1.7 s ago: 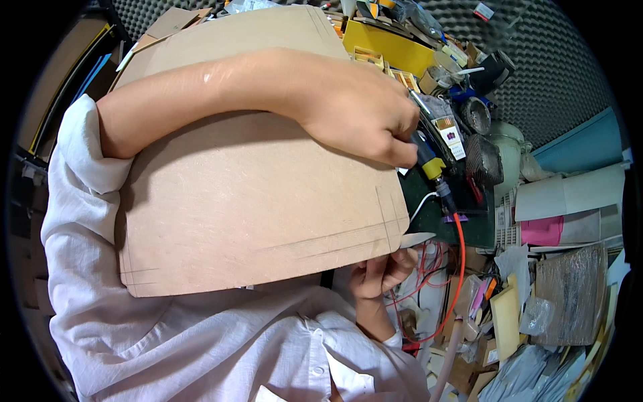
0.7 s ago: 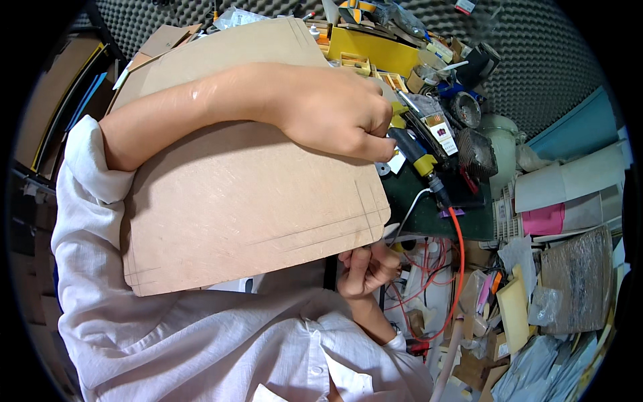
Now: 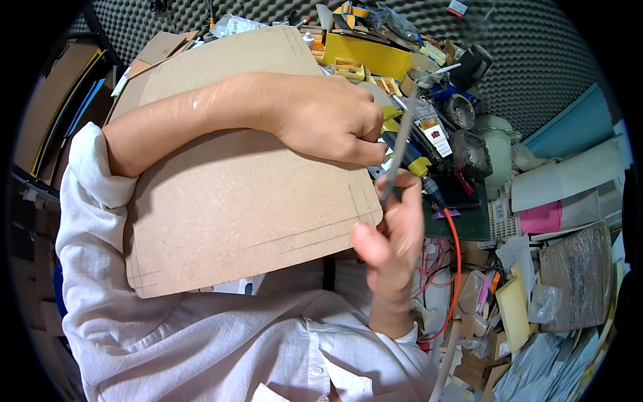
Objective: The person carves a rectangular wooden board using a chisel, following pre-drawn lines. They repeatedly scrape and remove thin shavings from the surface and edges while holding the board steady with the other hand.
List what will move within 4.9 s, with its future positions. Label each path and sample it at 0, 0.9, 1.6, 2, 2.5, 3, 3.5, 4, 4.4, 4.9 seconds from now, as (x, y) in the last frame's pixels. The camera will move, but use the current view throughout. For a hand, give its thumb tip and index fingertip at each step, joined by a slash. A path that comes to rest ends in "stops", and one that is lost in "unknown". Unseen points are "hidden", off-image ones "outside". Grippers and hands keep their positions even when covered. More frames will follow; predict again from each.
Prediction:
wooden board box with pencil lines: (246, 176) (247, 176) (250, 179) (249, 178) (249, 177) (250, 178) (247, 171) (247, 170) (253, 159) (267, 157)
metal file with red handle: (393, 173) (382, 231) (389, 238) (387, 239) (390, 232) (384, 231) (396, 273) (393, 263) (362, 213) (334, 230)
left hand: (381, 154)/(332, 142) (381, 153)/(328, 144) (384, 155)/(335, 145) (389, 153)/(338, 144) (386, 155)/(336, 146) (382, 157)/(332, 145) (374, 155)/(329, 144) (371, 151)/(325, 140) (368, 152)/(319, 136) (364, 152)/(315, 132)
right hand: (371, 221)/(402, 177) (363, 253)/(379, 237) (362, 250)/(374, 246) (375, 251)/(396, 244) (360, 242)/(380, 245) (358, 239)/(371, 245) (352, 264)/(369, 221) (372, 254)/(359, 217) (360, 226)/(346, 231) (338, 240)/(330, 249)

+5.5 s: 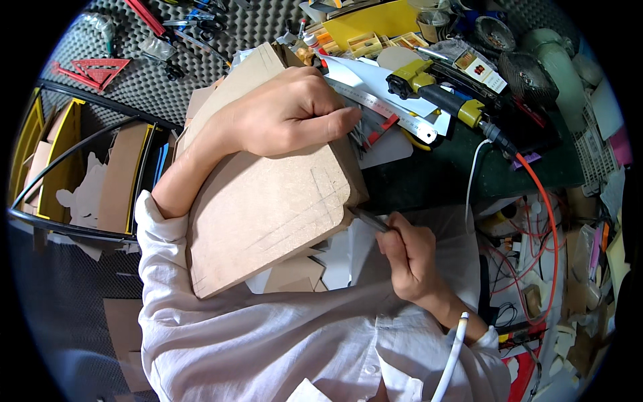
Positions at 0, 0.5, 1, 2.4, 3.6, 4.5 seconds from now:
wooden board box with pencil lines: (259, 171) (260, 170) (248, 177) (280, 189) stops
metal file with red handle: (373, 221) (385, 220) (392, 205) (438, 209) (436, 203) (439, 207)
left hand: (350, 126)/(302, 130) (352, 123)/(300, 126) (345, 98)/(311, 116) (361, 100)/(339, 115) stops
right hand: (377, 230)/(378, 235) (392, 233)/(391, 240) (391, 226)/(363, 221) (414, 222)/(392, 207) (416, 218)/(392, 229) (427, 218)/(402, 240)

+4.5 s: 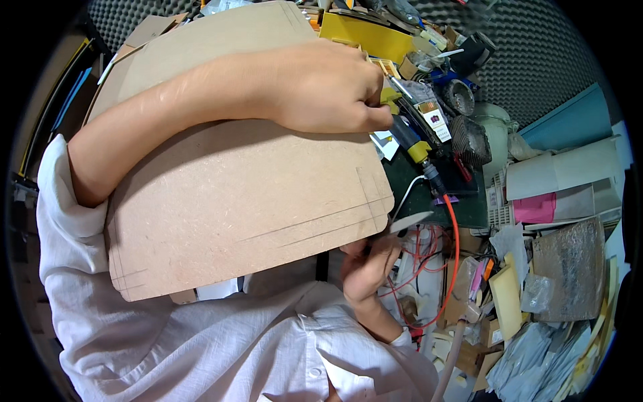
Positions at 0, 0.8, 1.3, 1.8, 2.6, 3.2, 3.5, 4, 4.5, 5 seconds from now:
metal file with red handle: (402, 224) (422, 155) (437, 195) (395, 230) (401, 224) (401, 225) (398, 226) (398, 232) (403, 224) (418, 186)
right hand: (394, 231)/(356, 244) (380, 198)/(404, 175) (447, 206)/(399, 225) (386, 225)/(359, 247) (380, 232)/(363, 228) (389, 228)/(352, 230) (362, 236)/(344, 231) (376, 242)/(343, 231) (369, 237)/(350, 241) (396, 226)/(385, 210)

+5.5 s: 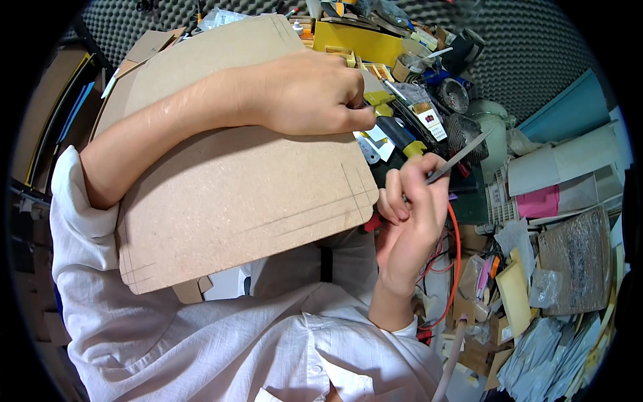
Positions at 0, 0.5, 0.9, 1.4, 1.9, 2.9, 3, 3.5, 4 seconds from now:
metal file with red handle: (440, 171) (384, 212) (382, 228) (387, 229) (387, 227) (380, 230) (382, 223) (389, 216) (396, 219)
right hand: (412, 169)/(422, 166) (375, 233)/(329, 213) (365, 233)/(330, 212) (368, 236)/(336, 214) (352, 241)/(334, 223) (348, 235)/(335, 231) (352, 231)/(341, 234) (369, 232)/(342, 210) (393, 218)/(364, 191)

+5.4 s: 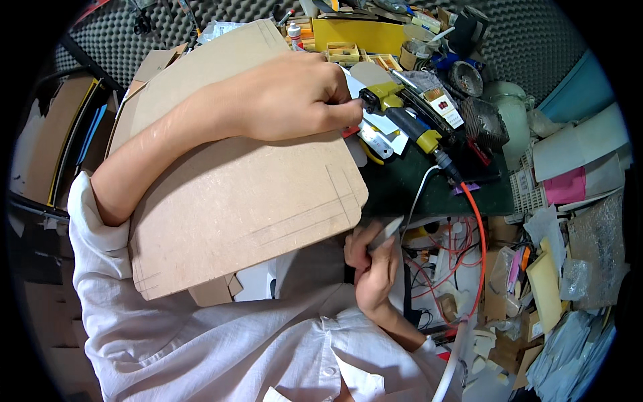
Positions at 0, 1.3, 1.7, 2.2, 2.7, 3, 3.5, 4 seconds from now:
wooden board box with pencil lines: (237, 165) (242, 172) (243, 172) (245, 173) (238, 164) (238, 153) (245, 150) (261, 150)
metal file with red handle: (382, 236) (389, 225) (394, 207) (398, 210) (365, 205) (366, 205) (325, 198) (337, 176)
left hand: (361, 111)/(324, 113) (364, 112)/(333, 113) (361, 115)/(334, 113) (360, 113)/(330, 112) (358, 110)/(317, 109) (350, 108)/(305, 111) (351, 106)/(296, 105) (344, 104)/(290, 100)
right hand: (388, 234)/(356, 253) (382, 232)/(346, 243) (378, 224)/(356, 236) (373, 224)/(352, 241) (352, 220)/(338, 227) (363, 217)/(350, 228) (345, 197)/(343, 206) (361, 190)/(347, 206)

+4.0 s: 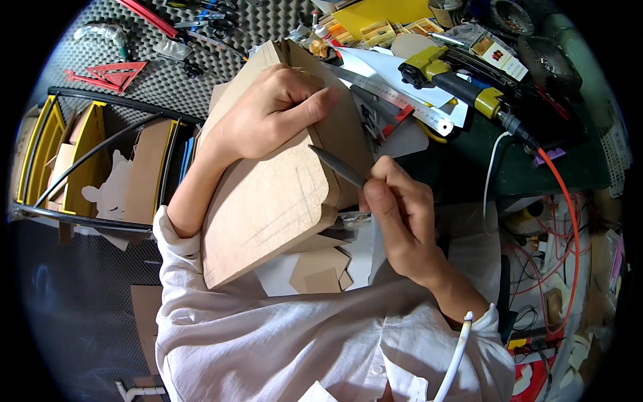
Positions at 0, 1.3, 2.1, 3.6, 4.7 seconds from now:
wooden board box with pencil lines: (273, 165) (266, 163) (275, 179) stops
metal file with red handle: (348, 173) (342, 210) (408, 172) (409, 139) (415, 191)
left hand: (336, 97)/(294, 111) (339, 103)/(297, 118) (353, 96)/(334, 115) (352, 95)/(332, 112) (353, 94)/(337, 106)
right hand: (372, 184)/(373, 202) (355, 211)/(369, 194) (400, 191)/(405, 181) (403, 174)/(412, 180) (395, 212)/(412, 206)

